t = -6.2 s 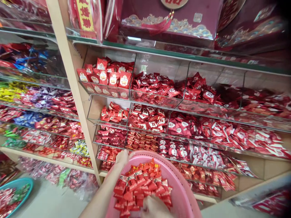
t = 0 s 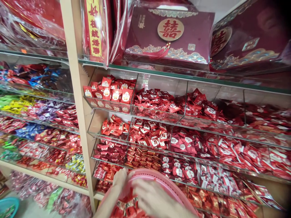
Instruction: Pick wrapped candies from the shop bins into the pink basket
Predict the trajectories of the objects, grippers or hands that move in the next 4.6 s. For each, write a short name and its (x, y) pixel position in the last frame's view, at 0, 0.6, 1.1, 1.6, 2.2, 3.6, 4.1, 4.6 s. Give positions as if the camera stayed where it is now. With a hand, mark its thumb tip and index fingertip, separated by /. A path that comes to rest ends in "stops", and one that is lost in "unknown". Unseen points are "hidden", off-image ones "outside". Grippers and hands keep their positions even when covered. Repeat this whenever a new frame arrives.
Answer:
pink plastic basket: (145, 200) (144, 193) (146, 191) (148, 199) (151, 209) (150, 207) (150, 201) (145, 196)
red and white candy packet: hidden (143, 141) (141, 140) (135, 178) (136, 207) hidden hidden hidden
right hand: (136, 200)/(131, 198) (147, 140)/(145, 141) (146, 136)/(144, 138) (144, 173)/(142, 179) (143, 202)/(144, 210) outside (149, 174)/(149, 175) (153, 147)/(151, 142)

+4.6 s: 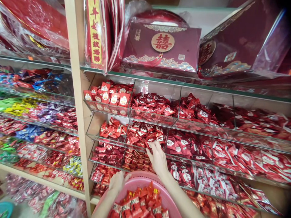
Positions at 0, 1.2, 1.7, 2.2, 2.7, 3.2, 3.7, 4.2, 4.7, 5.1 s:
pink plastic basket: (142, 200) (150, 217) (149, 214) (147, 208) (144, 204) (145, 203) (146, 205) (147, 210) (149, 216) (150, 217)
red and white candy packet: (150, 144) outside hidden hidden hidden hidden hidden hidden hidden hidden
red and white candy packet: hidden hidden hidden hidden hidden hidden (151, 143) (139, 160) outside outside
right hand: (149, 149)/(147, 145) outside unknown

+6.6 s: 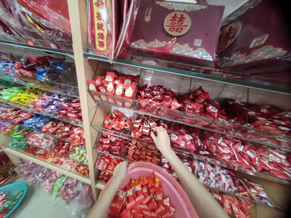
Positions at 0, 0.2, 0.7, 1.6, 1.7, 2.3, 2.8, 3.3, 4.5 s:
pink plastic basket: (149, 196) (149, 196) (150, 199) (151, 205) (152, 206) (150, 215) outside outside (149, 205)
red and white candy packet: hidden hidden (160, 133) (161, 141) (161, 143) (142, 189) outside outside hidden
right hand: (154, 132)/(153, 132) (155, 132)/(154, 134) (161, 132)/(160, 134) (163, 140)/(162, 142) (164, 144)/(163, 145) (149, 182)/(152, 186) outside outside (146, 189)/(147, 191)

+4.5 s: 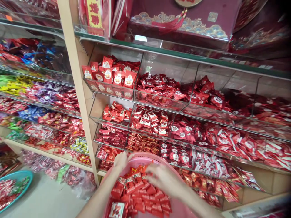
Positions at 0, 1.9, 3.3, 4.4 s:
pink plastic basket: (148, 190) (146, 195) (144, 200) (147, 206)
red and white candy packet: hidden (139, 154) (138, 157) outside
left hand: (133, 154)/(127, 159) (131, 156)/(132, 154) (133, 163)/(134, 164) (134, 154)/(135, 159)
right hand: (146, 177)/(147, 178) (147, 154)/(145, 153) (148, 158)/(144, 151) outside

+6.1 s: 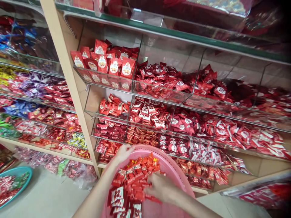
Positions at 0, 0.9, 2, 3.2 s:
pink plastic basket: (146, 187) (146, 180) (148, 189) (148, 190)
red and white candy packet: hidden (158, 124) (143, 193) (140, 208)
right hand: (149, 189)/(152, 192) (156, 127)/(153, 131) (154, 190)/(155, 194) outside

